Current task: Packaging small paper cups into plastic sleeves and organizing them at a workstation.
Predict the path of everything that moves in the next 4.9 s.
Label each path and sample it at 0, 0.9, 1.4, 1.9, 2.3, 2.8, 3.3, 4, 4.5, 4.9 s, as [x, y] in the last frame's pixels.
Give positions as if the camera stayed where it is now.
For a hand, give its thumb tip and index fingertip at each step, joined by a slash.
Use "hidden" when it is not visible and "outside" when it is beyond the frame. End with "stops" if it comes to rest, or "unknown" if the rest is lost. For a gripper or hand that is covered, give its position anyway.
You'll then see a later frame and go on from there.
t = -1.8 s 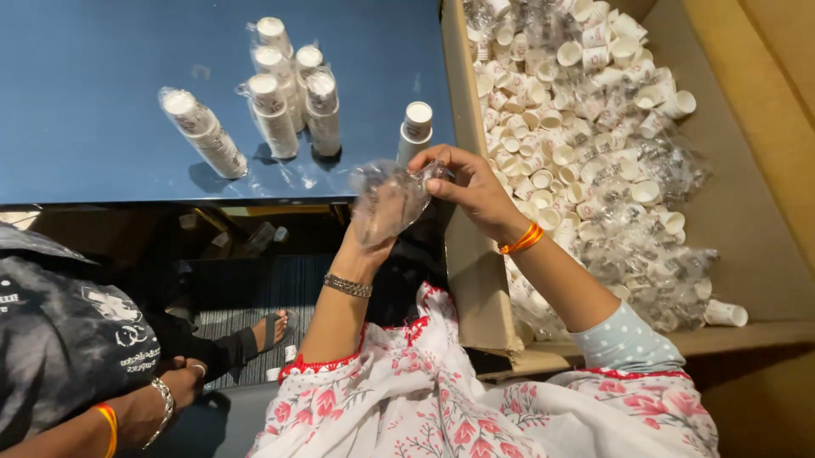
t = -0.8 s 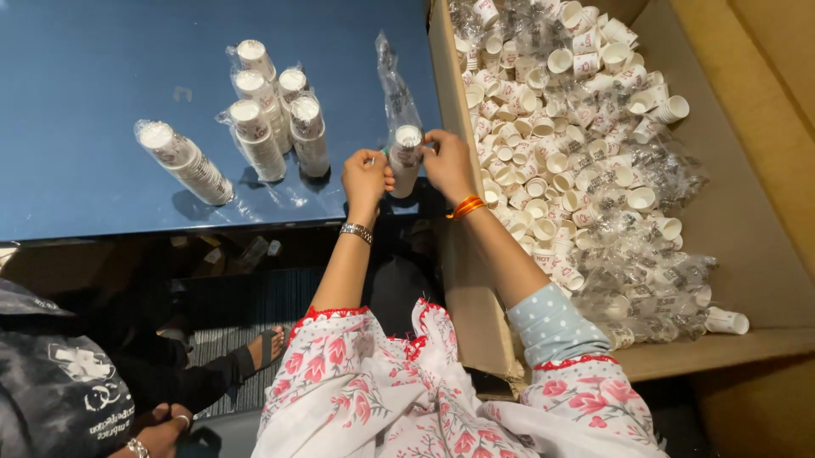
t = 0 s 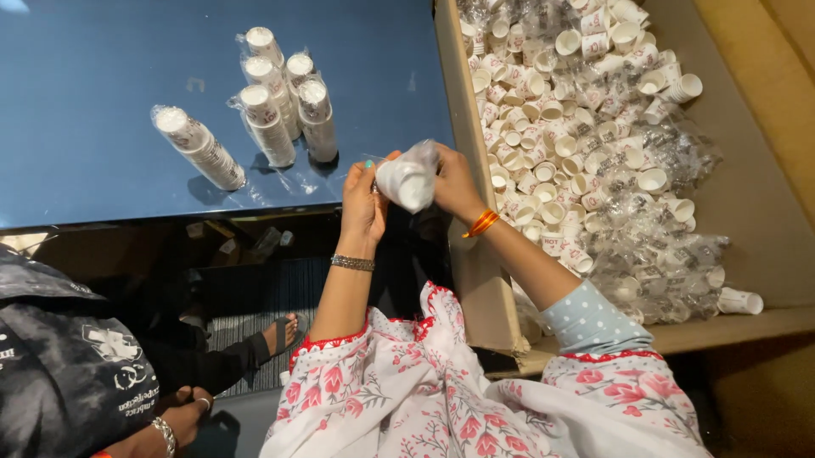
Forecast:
clear plastic sleeve: [413, 176] [418, 220] [419, 246] [426, 250] [398, 238] [312, 145] stops
tall stack of paper cups: [405, 181] [418, 219] [416, 243] [423, 247] [396, 236] [312, 145] stops
stack of nested paper cups: hidden hidden hidden hidden hidden hidden hidden [440, 241] [445, 236] [463, 242]
small white paper cup: hidden hidden hidden hidden hidden hidden hidden hidden [519, 172] [482, 236]
left hand: [369, 162]/[374, 165] [398, 213]/[399, 212] [378, 200]/[378, 197] [386, 209]/[393, 200] [386, 220]/[373, 194] [339, 188]/[299, 178] [481, 241]/[481, 220] [440, 226]/[444, 214] [452, 228]/[451, 211] [466, 242]/[467, 215]
right hand: [416, 169]/[413, 158] [410, 192]/[404, 192] [379, 217]/[374, 189] [392, 206]/[400, 205] [395, 194]/[386, 206] [426, 229]/[422, 222] [542, 242]/[539, 227] [517, 231]/[507, 214] [526, 192]/[524, 189] [509, 250]/[510, 251]

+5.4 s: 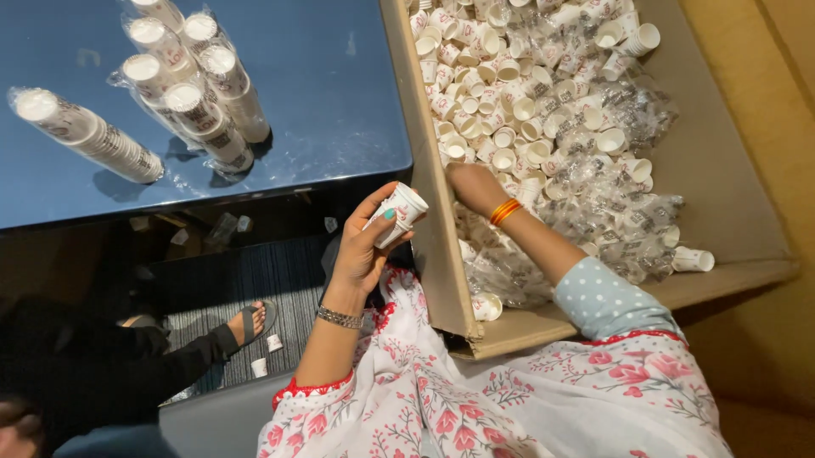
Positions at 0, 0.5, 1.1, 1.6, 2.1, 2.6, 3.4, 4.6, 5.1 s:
stack of nested paper cups: [396, 214] [405, 224] [377, 222] [366, 223] [372, 225] [381, 224] [389, 225] [409, 236] [412, 235]
small white paper cup: hidden hidden hidden hidden hidden [437, 141] [392, 205] hidden hidden
small white paper cup: hidden hidden hidden hidden hidden hidden hidden [453, 195] [436, 193]
left hand: [392, 214]/[396, 185] [412, 224]/[413, 183] [382, 220]/[382, 183] [369, 220]/[368, 183] [374, 222]/[373, 188] [385, 222]/[379, 183] [384, 231]/[374, 174] [407, 224]/[417, 199] [410, 222]/[410, 206]
right hand: [450, 184]/[446, 176] [429, 194]/[426, 189] [461, 223]/[457, 207] [475, 196]/[476, 194] [470, 213]/[464, 194] [435, 137]/[420, 129] [412, 183]/[387, 167] [458, 177]/[445, 175] [442, 182]/[424, 175]

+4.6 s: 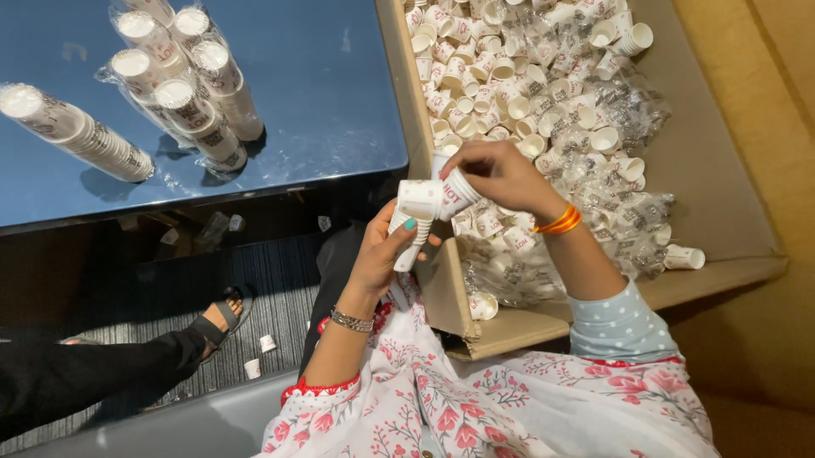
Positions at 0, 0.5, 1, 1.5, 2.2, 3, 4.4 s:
stack of nested paper cups: [411, 234] [415, 233] [405, 231] [396, 239] [386, 242] stops
small white paper cup: [456, 193] [439, 191] [412, 189] hidden hidden hidden hidden
left hand: [410, 221]/[419, 197] [412, 220]/[412, 204] [405, 216]/[395, 182] [401, 215]/[401, 190] [390, 219]/[391, 190] [385, 216]/[384, 184] [395, 225]/[380, 180]
right hand: [461, 176]/[448, 173] [445, 181]/[427, 173] [433, 188]/[423, 168] [456, 191]/[451, 178] [488, 191]/[487, 175] [481, 185]/[480, 182] [468, 149]/[469, 141]

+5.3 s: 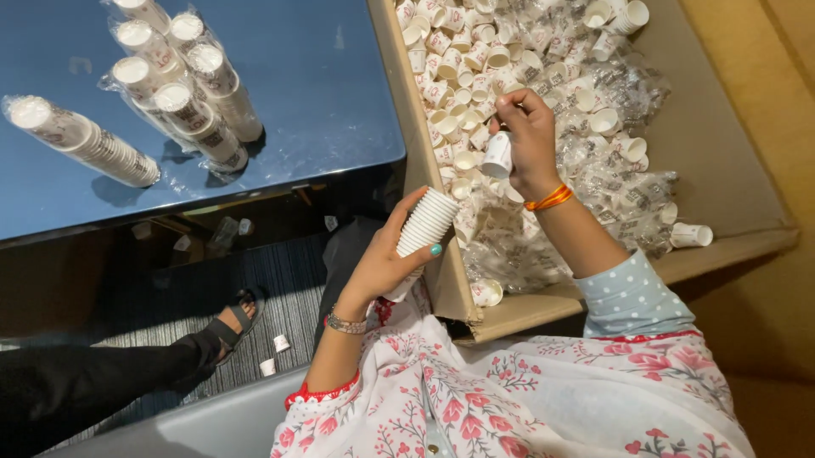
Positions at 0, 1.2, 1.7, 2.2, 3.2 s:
stack of nested paper cups: [419, 242] [397, 230] [406, 230] [397, 231] [407, 240]
small white paper cup: hidden [444, 109] [420, 189] hidden hidden
left hand: [436, 251]/[422, 190] [407, 231]/[389, 181] [420, 240]/[407, 184] [408, 236]/[395, 185] [418, 249]/[409, 191]
right hand: [483, 115]/[483, 116] [459, 114]/[461, 99] [451, 157]/[439, 158] [432, 166]/[442, 157] [443, 189]/[431, 195]

